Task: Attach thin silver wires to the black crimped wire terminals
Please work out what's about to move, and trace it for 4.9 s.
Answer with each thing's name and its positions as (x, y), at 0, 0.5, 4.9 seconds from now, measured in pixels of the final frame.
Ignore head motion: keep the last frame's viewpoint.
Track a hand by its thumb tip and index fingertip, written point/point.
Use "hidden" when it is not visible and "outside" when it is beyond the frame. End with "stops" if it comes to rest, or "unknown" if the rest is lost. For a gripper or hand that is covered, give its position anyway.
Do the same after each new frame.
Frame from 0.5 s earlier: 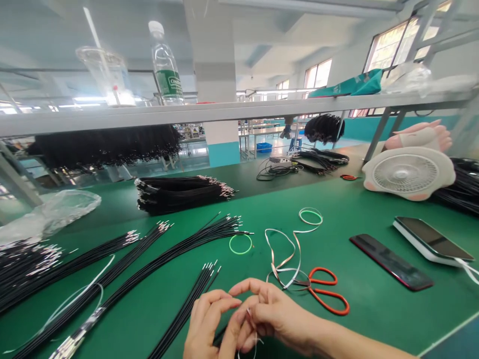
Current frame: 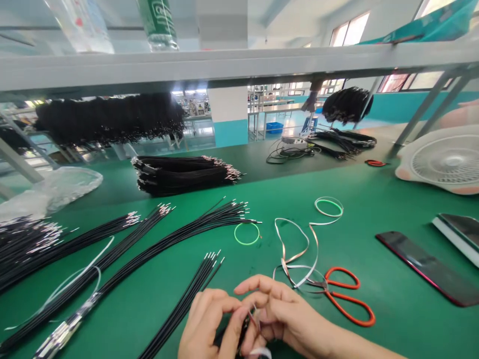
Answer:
black wire with crimped terminal: hidden (230, 326) (223, 315)
left hand: (239, 308)/(245, 311) (213, 304)/(213, 297) unknown
right hand: (255, 313)/(240, 289) (250, 289)/(253, 298) (237, 287)/(241, 297)

